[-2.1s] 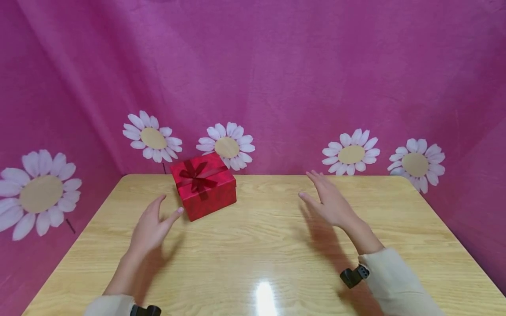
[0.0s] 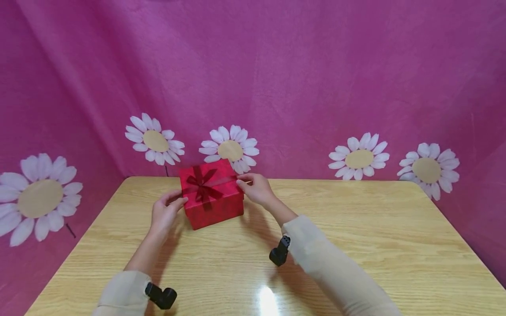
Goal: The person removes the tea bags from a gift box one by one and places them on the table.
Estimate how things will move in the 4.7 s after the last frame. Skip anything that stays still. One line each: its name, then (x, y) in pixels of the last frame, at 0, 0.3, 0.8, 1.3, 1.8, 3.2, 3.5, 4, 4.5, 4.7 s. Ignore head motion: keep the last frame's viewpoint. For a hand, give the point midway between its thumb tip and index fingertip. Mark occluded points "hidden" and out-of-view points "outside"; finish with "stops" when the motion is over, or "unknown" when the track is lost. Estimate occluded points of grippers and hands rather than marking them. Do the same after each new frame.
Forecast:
red gift box lid with ribbon bow: (211, 183) (214, 186) (226, 193) (239, 199) (248, 207) (270, 238) (272, 243) (270, 246) stops
red gift box base: (215, 208) (218, 211) (228, 220) (240, 227) (248, 237) (270, 275) (272, 281) (270, 285) stops
left hand: (190, 193) (194, 194) (205, 198) (214, 202) (223, 203) (241, 231) (242, 236) stops
right hand: (241, 179) (247, 180) (258, 185) (269, 193) (280, 204) (304, 233) (307, 237) (305, 240) stops

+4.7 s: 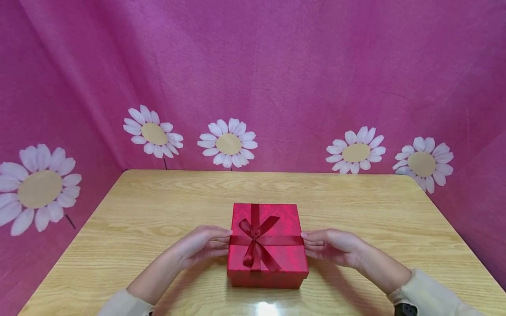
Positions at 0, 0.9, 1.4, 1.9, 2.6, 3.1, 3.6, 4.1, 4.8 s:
red gift box lid with ribbon bow: (266, 237) (268, 237) (268, 235) (268, 232) (268, 231) (267, 230) (267, 225) (254, 209) (208, 203)
left hand: (238, 230) (238, 227) (238, 224) (238, 222) (237, 220) (237, 219) (236, 213) (223, 201) (181, 196)
right hand: (301, 232) (301, 227) (301, 225) (302, 223) (302, 223) (302, 222) (302, 214) (293, 199) (250, 193)

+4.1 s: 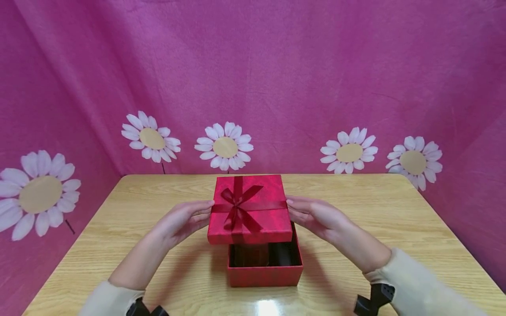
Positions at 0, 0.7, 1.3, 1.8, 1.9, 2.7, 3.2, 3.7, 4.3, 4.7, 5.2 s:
red gift box lid with ribbon bow: (250, 207) (205, 203) (167, 216) (158, 234) (158, 236) (161, 248) stops
left hand: (220, 201) (179, 198) (148, 213) (140, 227) (139, 230) (141, 239) (154, 220) (191, 210) (226, 222) (235, 228) (235, 229)
right hand: (288, 198) (247, 193) (204, 212) (185, 229) (183, 232) (182, 240) (191, 225) (220, 217) (260, 222) (262, 236) (261, 241)

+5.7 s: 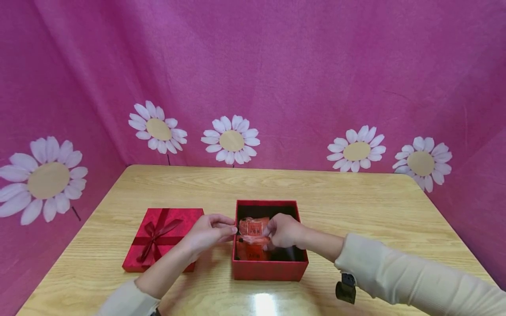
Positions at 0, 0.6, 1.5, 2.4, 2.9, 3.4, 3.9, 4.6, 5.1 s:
orange and black tea bag: (254, 248) (262, 239) (291, 214) (309, 202) (318, 196) (313, 196) (309, 193) stops
right hand: (268, 241) (271, 221) (299, 199) unknown

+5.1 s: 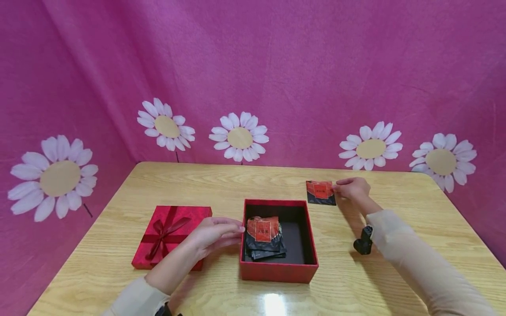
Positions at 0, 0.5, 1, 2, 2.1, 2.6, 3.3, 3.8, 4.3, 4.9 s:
orange and black tea bag: (263, 233) (263, 233) (263, 233) (263, 233) (263, 233) (263, 233) (262, 234) (256, 231) stops
right hand: (335, 184) (339, 189) (334, 198) (310, 198) (305, 198) (276, 207) (272, 215) (263, 215) (258, 220) (264, 220)

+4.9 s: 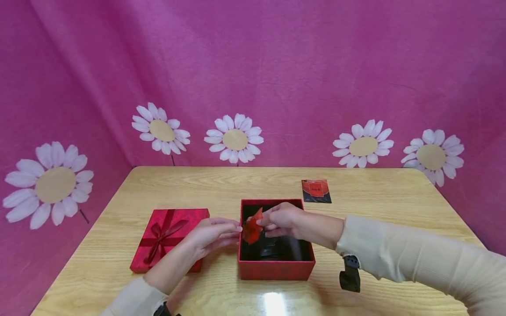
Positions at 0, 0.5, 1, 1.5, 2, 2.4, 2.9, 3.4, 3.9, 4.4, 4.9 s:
orange and black tea bag: (254, 229) (258, 228) (263, 222) (278, 212) (295, 210) (310, 208) (326, 204) (331, 214) (322, 217) stops
right hand: (261, 219) (269, 216) (279, 210) (292, 200) (308, 199) (323, 200) (334, 200) (337, 207) stops

